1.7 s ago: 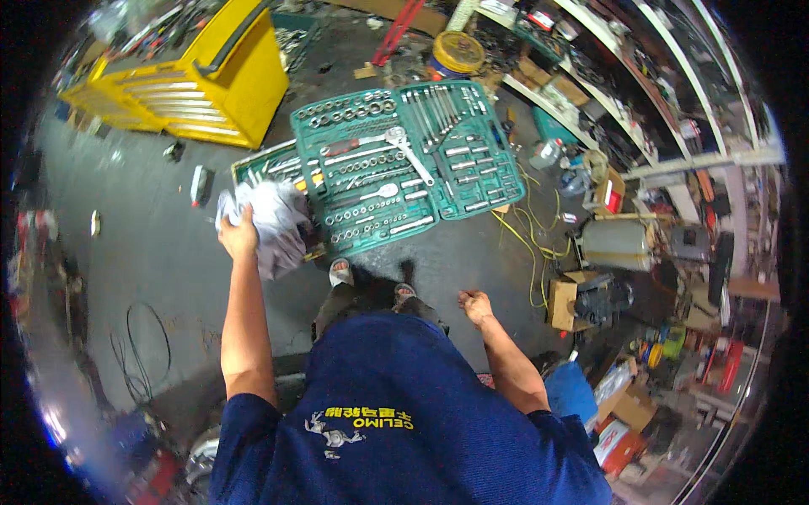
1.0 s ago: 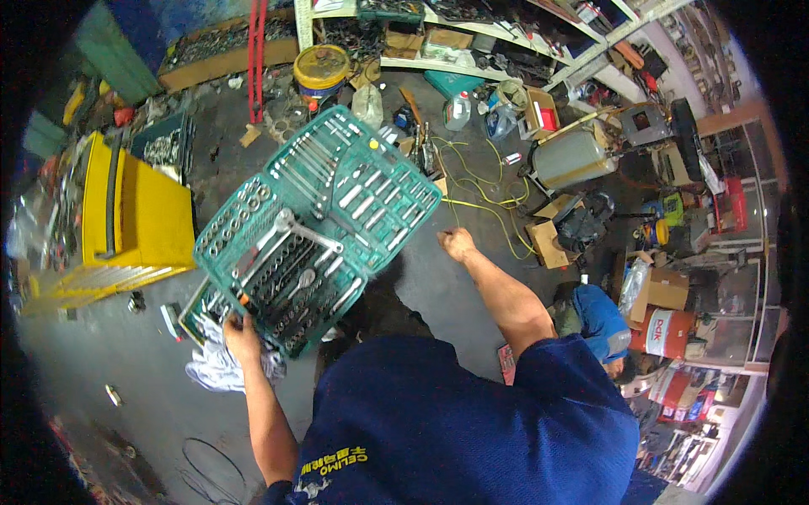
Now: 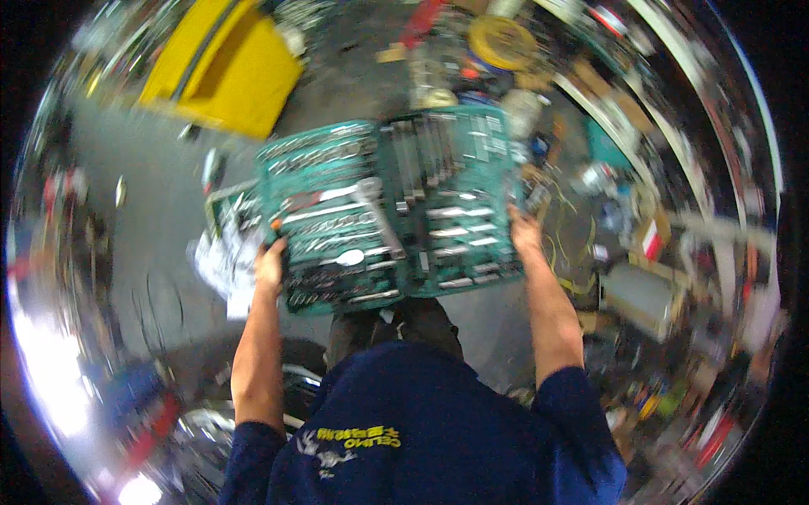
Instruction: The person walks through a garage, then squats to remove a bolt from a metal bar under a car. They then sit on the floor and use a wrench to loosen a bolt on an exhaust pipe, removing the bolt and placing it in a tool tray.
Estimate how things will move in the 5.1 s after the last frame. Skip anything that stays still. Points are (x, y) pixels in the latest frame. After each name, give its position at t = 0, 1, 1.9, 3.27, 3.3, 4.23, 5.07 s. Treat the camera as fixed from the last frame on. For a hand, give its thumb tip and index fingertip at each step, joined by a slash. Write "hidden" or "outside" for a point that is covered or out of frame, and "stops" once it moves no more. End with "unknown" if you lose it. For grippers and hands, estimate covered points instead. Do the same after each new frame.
green socket set case: (392, 208) (456, 185) (410, 184) (292, 201) (292, 201) (292, 201) hidden
small metal socket: hidden hidden hidden hidden hidden (121, 206) (89, 242)
left hand: (283, 241)/(281, 238) (315, 255)/(299, 234) (288, 249)/(272, 234) (161, 329)/(161, 319) (154, 328)/(154, 319) (109, 291)/(112, 291) (87, 244)/(90, 247)
right hand: (508, 208)/(516, 212) (576, 202)/(563, 212) (531, 199)/(527, 205) (213, 226)/(219, 221) (200, 227)/(205, 220) (121, 214)/(125, 209) (113, 166)/(116, 163)

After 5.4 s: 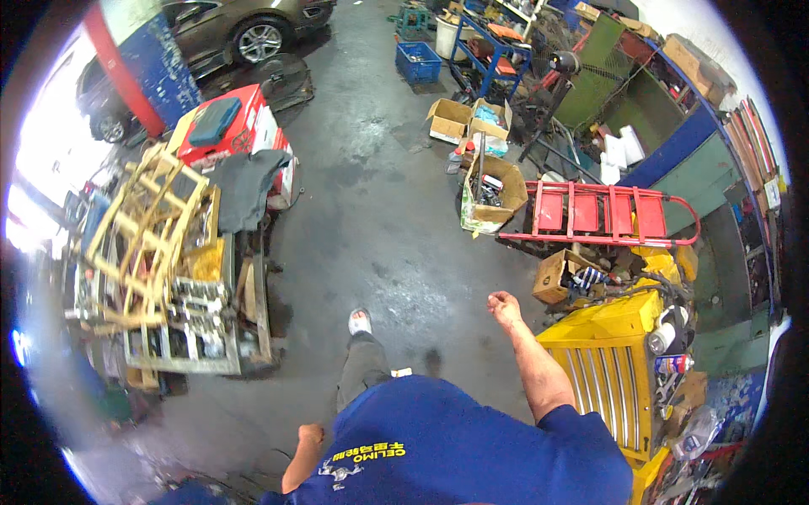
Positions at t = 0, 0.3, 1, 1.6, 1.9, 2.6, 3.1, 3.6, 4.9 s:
left hand: (320, 432)/(320, 434) (279, 280)/(280, 283) (317, 197)/(316, 201) (329, 50)/(325, 55) (331, 86)/(328, 91) (302, 52)/(302, 57) (302, 48)/(305, 51) (273, 51)/(275, 56) (299, 15)/(297, 17)
right hand: (490, 299)/(489, 301) (457, 333)/(459, 338) (450, 151)/(447, 159) (425, 69)/(425, 75) (413, 43)/(413, 47) (367, 17)/(369, 21) (338, 9)/(341, 12) (316, 7)/(319, 10) (330, 12)/(331, 17)

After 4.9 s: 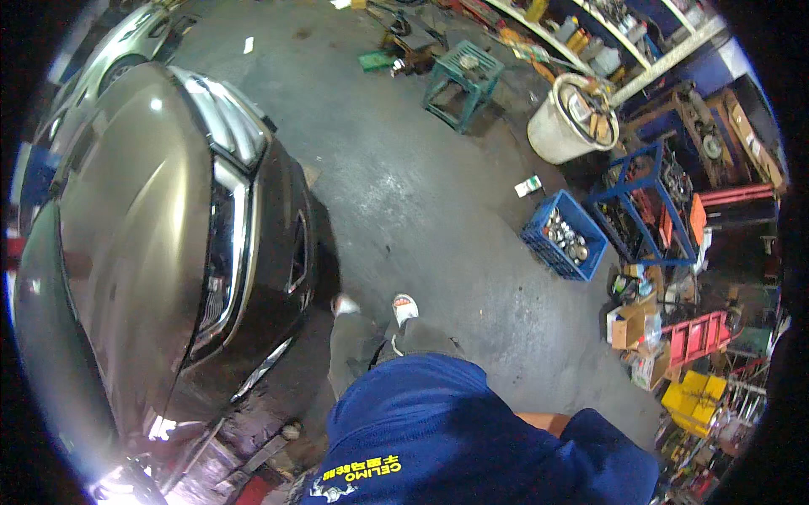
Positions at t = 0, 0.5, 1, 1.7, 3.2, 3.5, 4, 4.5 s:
left hand: (344, 364)/(345, 370) (326, 323)/(325, 332) (300, 258)/(299, 267) (357, 102)/(349, 110) outside (266, 16)/(265, 17) (217, 27)/(221, 28) (183, 40)/(184, 43)
right hand: (513, 397)/(512, 395) (499, 403)/(497, 406) (484, 276)/(477, 282) (392, 69)/(398, 78) (279, 4)/(280, 4) outside (219, 12)/(221, 14) (197, 20)/(204, 20)

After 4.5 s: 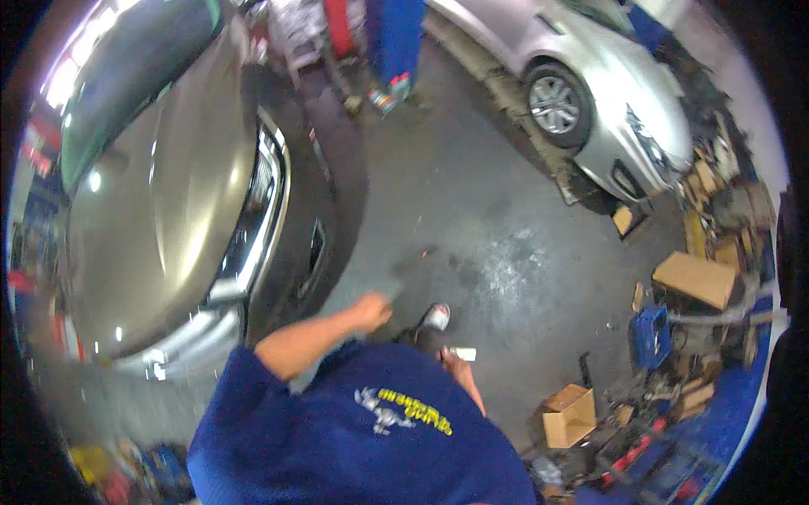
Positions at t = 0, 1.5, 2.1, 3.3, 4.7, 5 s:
left hand: (390, 319)/(387, 318) (514, 111)/(507, 118) (491, 45)/(487, 53) (468, 11)/(468, 13) outside outside
right hand: (443, 353)/(439, 364) (516, 121)/(513, 124) (502, 64)/(498, 68) (471, 11)/(468, 12) outside outside

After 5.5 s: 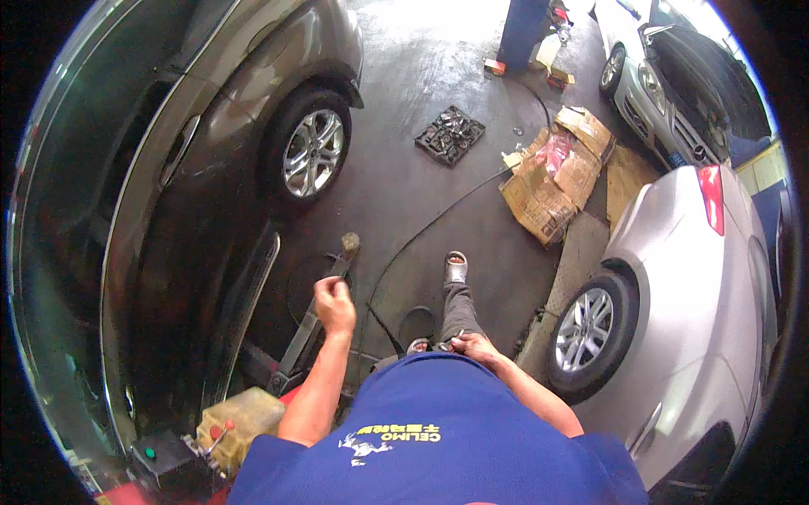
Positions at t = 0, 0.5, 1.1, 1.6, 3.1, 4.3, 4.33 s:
left hand: (359, 286)/(359, 284) (463, 218)/(465, 218) (419, 101)/(418, 111) (405, 61)/(406, 61) outside outside outside
right hand: (452, 338)/(450, 347) (458, 212)/(455, 221) (424, 104)/(426, 109) (412, 56)/(409, 58) outside outside outside

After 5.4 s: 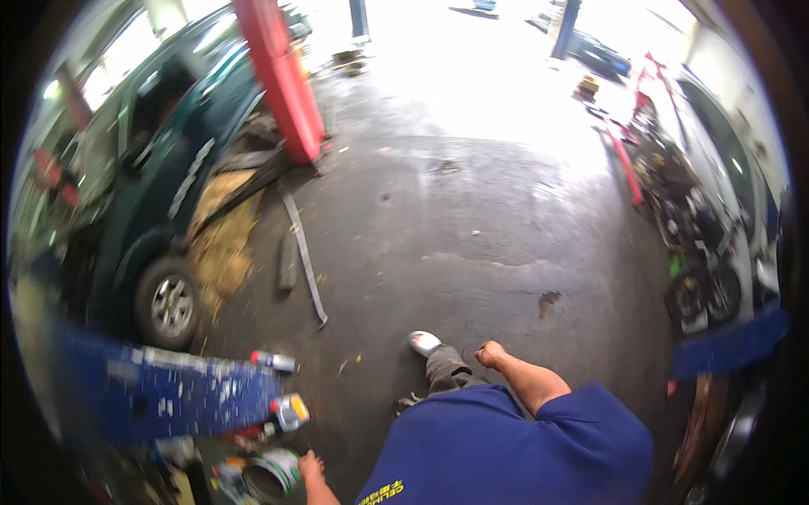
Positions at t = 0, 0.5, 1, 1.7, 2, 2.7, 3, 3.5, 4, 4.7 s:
small metal socket: hidden hidden (319, 225) hidden hidden hidden hidden hidden hidden (380, 7)
left hand: (311, 449)/(316, 455) (342, 331)/(340, 340) (319, 223)/(318, 230) (340, 119)/(339, 124) (345, 114)/(341, 117) (368, 61)/(366, 64) (373, 58)/(371, 63) (382, 25)/(381, 28) (383, 32)/(381, 35) (379, 7)/(379, 8)
right hand: (474, 357)/(478, 359) (477, 303)/(477, 304) (456, 244)/(457, 249) (433, 121)/(435, 126) (434, 92)/(435, 96) (435, 72)/(432, 72) (438, 37)/(438, 38) (434, 53)/(435, 55) (427, 18)/(427, 19) (418, 22)/(418, 24)

